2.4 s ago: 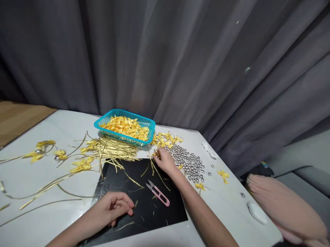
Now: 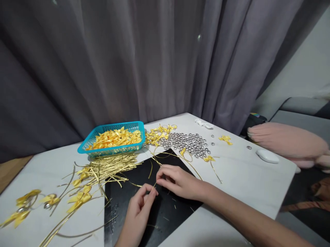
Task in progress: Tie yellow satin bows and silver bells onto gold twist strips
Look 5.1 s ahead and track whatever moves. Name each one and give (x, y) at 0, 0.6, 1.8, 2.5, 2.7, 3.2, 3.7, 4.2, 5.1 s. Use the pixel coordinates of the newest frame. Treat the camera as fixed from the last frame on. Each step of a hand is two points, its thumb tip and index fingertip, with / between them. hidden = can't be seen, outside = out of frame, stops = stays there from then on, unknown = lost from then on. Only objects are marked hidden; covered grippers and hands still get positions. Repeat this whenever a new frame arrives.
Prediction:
short gold twist strip: (155, 185) (155, 184) (149, 190) (155, 188) (156, 188) (154, 193) (153, 190) stops
left hand: (157, 189)/(156, 199) (150, 191)/(155, 186) (156, 189)/(156, 192) (149, 190)/(150, 180) (155, 190)/(159, 197) (156, 193)/(159, 188) (154, 193)/(157, 200) (151, 190)/(156, 190) (156, 193)/(155, 191)
right hand: (157, 182)/(157, 184) (156, 182)/(157, 186) (155, 185)/(156, 187) (158, 189)/(157, 191) (159, 184)/(158, 187) (158, 192)/(156, 193) (157, 188)/(157, 192) (157, 190)/(156, 194) (157, 189)/(155, 192)

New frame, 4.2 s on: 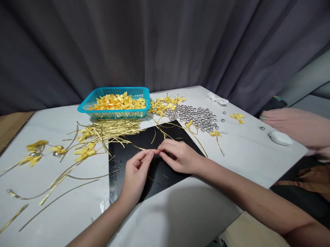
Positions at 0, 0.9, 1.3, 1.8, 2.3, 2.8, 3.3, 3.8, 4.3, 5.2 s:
short gold twist strip: (158, 152) (157, 152) (154, 154) (155, 152) (156, 154) (155, 151) (155, 149) (152, 152) (152, 153) (150, 150)
left hand: (155, 151)/(160, 153) (159, 155)/(158, 154) (159, 152)/(158, 156) (160, 152)/(159, 158) (162, 157)/(160, 162) (158, 151)/(156, 157) (160, 150)/(157, 157) (158, 152)/(153, 152) (157, 153)/(156, 153) (153, 153)/(152, 150)
right hand: (161, 153)/(160, 156) (160, 152)/(158, 154) (154, 156)/(153, 153) (154, 154)/(152, 148) (156, 154)/(158, 155) (154, 151)/(157, 152) (154, 150)/(158, 153) (154, 153)/(158, 154) stops

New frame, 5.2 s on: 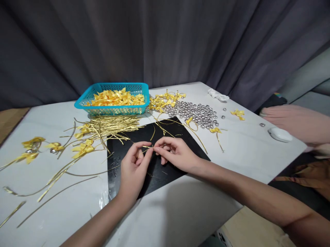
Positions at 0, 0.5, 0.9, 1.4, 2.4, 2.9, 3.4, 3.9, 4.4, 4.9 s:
left hand: (152, 149)/(151, 147) (153, 148)/(153, 149) (154, 146)/(155, 149) (153, 144)/(151, 144) (153, 147)/(151, 148) (155, 149)/(154, 148) (156, 147)/(155, 149) (156, 148)/(155, 153) stops

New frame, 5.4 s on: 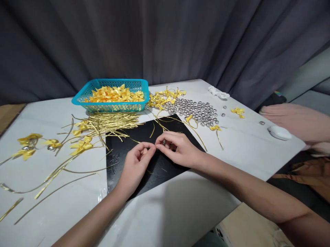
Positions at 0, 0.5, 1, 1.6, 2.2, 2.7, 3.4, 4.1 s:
left hand: (156, 146)/(155, 149) (157, 147)/(157, 151) (156, 145)/(156, 150) (156, 145)/(155, 150) (156, 145)/(155, 150) (158, 148)/(156, 151) (160, 148)/(157, 151) (156, 146)/(160, 143)
right hand: (158, 146)/(157, 147) (156, 142)/(158, 145) (158, 148)/(155, 149) (160, 142)/(159, 146) (161, 142)/(162, 144) (164, 145)/(166, 149) (165, 143)/(168, 148) (159, 142)/(161, 147)

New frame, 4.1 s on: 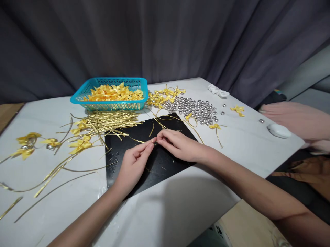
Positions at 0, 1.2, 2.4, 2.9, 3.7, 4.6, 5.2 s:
left hand: (155, 144)/(159, 142) (155, 144)/(152, 147) stops
right hand: (158, 140)/(160, 145) (153, 145)/(156, 147) (155, 143)/(156, 145) (155, 146)/(155, 147) (158, 144)/(158, 148) (157, 143)/(157, 145) (156, 146)/(153, 147)

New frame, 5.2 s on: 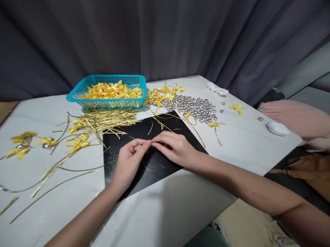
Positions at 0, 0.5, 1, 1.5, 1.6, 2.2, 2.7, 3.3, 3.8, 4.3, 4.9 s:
left hand: (153, 140)/(153, 145) (154, 141)/(152, 147) (153, 141)/(152, 146) (153, 141)/(153, 146) (153, 141)/(153, 147) (152, 141)/(151, 147) (151, 141)/(150, 147) (153, 141)/(149, 149) stops
right hand: (154, 145)/(152, 146) (156, 142)/(154, 145) (158, 143)/(157, 145) (155, 144)/(153, 144) (155, 143)/(153, 145) (157, 140)/(157, 143) (158, 138)/(158, 142) (159, 138)/(159, 142) (158, 139)/(159, 143) (165, 125)/(165, 126) (153, 147)/(153, 147)

